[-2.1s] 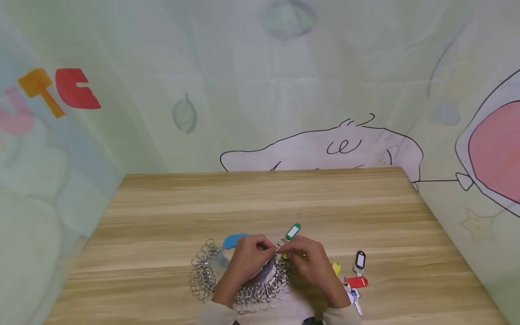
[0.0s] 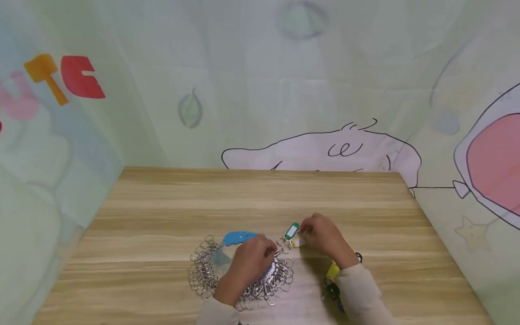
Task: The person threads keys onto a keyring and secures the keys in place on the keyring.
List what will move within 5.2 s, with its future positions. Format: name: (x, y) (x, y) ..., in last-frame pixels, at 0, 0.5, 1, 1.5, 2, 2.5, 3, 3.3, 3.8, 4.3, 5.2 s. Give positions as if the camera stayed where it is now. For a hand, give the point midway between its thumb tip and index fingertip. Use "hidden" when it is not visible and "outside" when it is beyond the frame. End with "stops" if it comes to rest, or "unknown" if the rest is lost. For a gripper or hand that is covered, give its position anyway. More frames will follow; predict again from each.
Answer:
key with yellow tag: (331, 275) (331, 275) (331, 275) (331, 275) (331, 275) (331, 275) (325, 284) (325, 280) (309, 237) (311, 247) (296, 258)
left hand: (266, 251) (275, 258) (281, 262) (280, 260) (277, 251) (279, 246) (277, 246) stops
right hand: (294, 233) (342, 207) (357, 210) (350, 210) (340, 231) (328, 262) (318, 282) (315, 273) (305, 234) (299, 235) (280, 245)

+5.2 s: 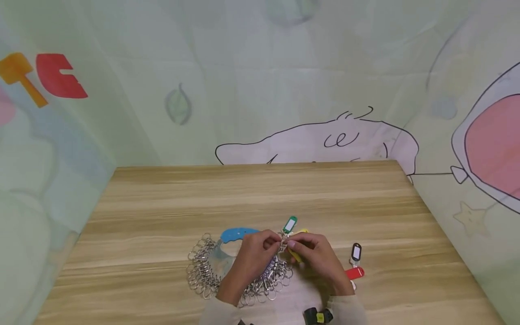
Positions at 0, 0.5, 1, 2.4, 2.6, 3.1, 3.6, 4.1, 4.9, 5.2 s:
right hand: (277, 241) (275, 244) (274, 246) (277, 246) (276, 247) (276, 252) (277, 252) (275, 252) (277, 251) (275, 246)

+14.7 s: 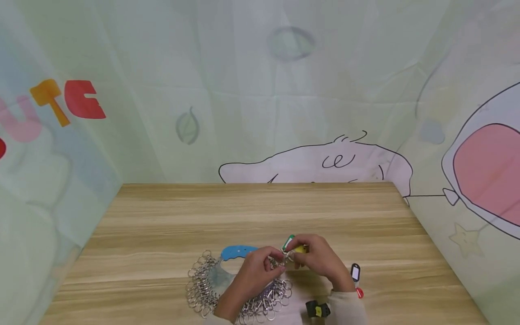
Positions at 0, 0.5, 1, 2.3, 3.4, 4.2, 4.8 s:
key with yellow tag: (292, 258) (296, 258) (301, 262) stops
left hand: (275, 262) (277, 264) (273, 260) (272, 260) (279, 285) (278, 278) (276, 271)
right hand: (279, 252) (285, 253) (291, 254) (302, 248) (307, 236) (309, 234) (319, 232)

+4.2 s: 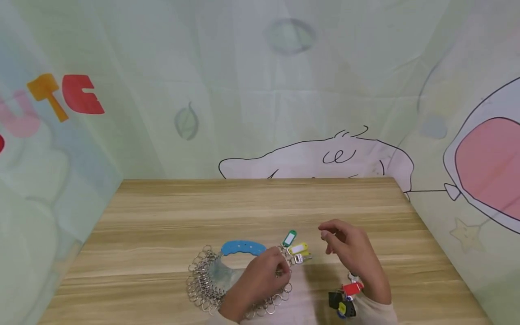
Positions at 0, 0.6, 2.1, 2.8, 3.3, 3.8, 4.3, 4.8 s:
key with red tag: (350, 290) (350, 290) hidden (336, 284) (327, 247) (316, 252) (309, 260) (299, 266)
left hand: (278, 274) (276, 266) (277, 260) (278, 260) (277, 261) (274, 260) stops

